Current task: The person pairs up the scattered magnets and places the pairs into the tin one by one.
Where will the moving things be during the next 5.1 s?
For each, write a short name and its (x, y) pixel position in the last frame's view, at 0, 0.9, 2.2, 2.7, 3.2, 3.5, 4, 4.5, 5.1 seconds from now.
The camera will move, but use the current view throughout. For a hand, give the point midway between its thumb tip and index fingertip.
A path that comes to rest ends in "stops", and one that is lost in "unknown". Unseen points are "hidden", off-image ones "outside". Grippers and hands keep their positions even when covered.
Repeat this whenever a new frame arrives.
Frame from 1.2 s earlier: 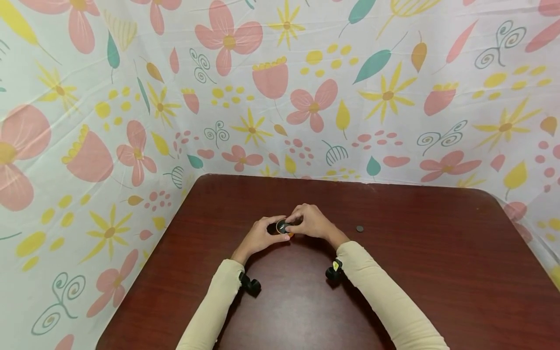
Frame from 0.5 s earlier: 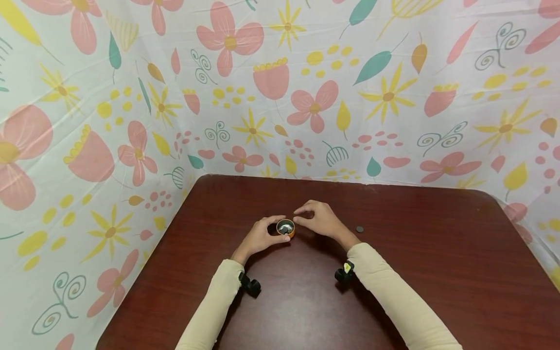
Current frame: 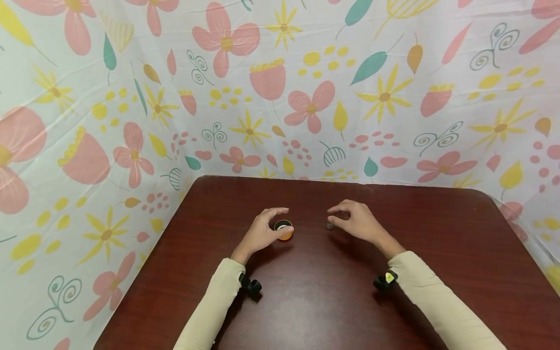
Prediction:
small dark round magnet: (330, 226) (330, 226) (335, 228) stops
small dark round magnet: (357, 229) (357, 229) (352, 229) (345, 229) (343, 229) (343, 229) (341, 229) stops
left hand: (300, 220) (341, 225) (344, 228) (348, 229) (350, 230) (350, 230) (348, 227) (324, 213) (298, 224)
right hand: (337, 216) (368, 226) (360, 230) (354, 230) (354, 230) (354, 230) (354, 229) (346, 227) (346, 229)

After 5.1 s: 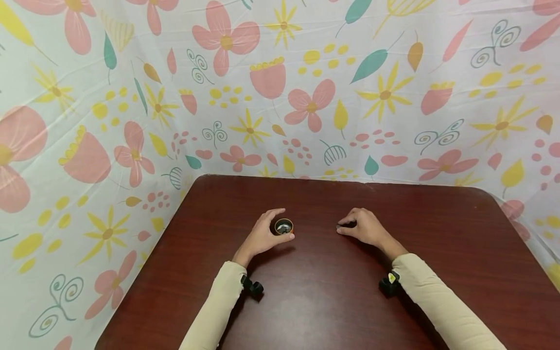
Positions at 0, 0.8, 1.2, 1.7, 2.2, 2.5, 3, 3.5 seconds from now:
small dark round magnet: (339, 227) (342, 227) (345, 226) (346, 225) (333, 220) (321, 220) (300, 217) (285, 222)
small dark round magnet: (339, 228) (342, 228) (345, 227) (346, 227) (333, 222) (321, 222) (299, 220) (285, 224)
right hand: (346, 228) (349, 228) (352, 227) (353, 226) (341, 221) (329, 218) (308, 217) (293, 222)

